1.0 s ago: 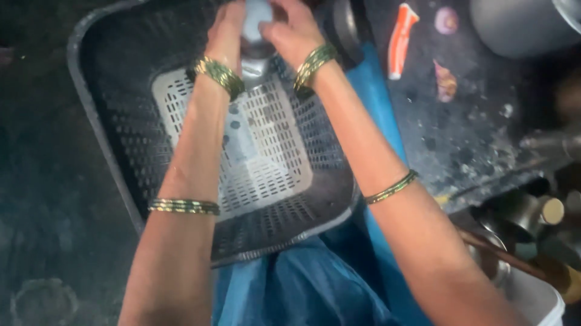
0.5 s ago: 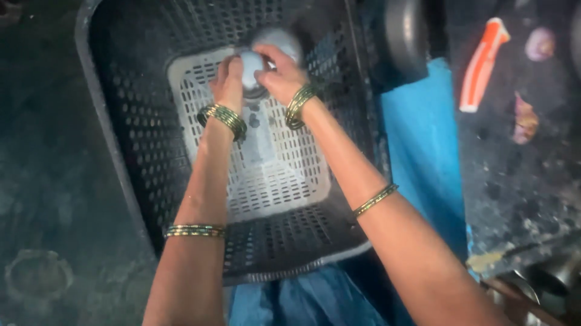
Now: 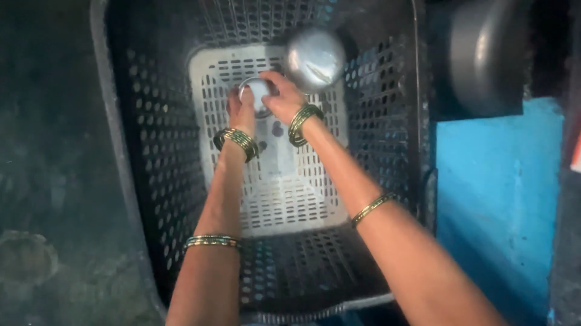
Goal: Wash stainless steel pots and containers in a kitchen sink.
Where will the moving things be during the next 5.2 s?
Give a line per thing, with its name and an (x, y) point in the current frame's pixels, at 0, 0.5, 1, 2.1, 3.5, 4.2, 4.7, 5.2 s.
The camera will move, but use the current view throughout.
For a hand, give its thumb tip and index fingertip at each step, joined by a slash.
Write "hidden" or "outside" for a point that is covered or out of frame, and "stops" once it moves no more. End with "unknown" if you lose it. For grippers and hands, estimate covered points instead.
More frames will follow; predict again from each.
small steel cup: (255, 95) (263, 95) (271, 97) (274, 65) (274, 65) hidden hidden hidden
left hand: (247, 90)/(241, 86) (259, 95)/(247, 90) (269, 98)/(252, 89) (555, 37)/(565, 13) outside outside outside outside
right hand: (266, 98)/(262, 74) (278, 97)/(272, 77) (286, 105)/(281, 80) (567, 75)/outside outside unknown

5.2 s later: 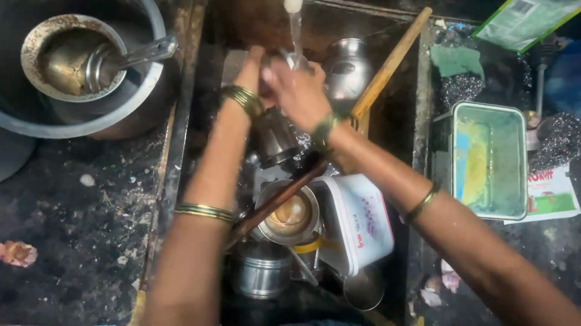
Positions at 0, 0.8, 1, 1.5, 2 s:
steel tumbler: (283, 69) (289, 75) (287, 73) (282, 68) (273, 81)
left hand: (260, 46)/(280, 61) (262, 47)/(281, 58) (263, 52)/(270, 54) (266, 51)/(280, 60) (261, 46)/(280, 58)
right hand: (263, 74)/(266, 72) (266, 58)/(273, 67) (263, 66)/(264, 66) (261, 88)/(261, 73) (264, 55)/(263, 63)

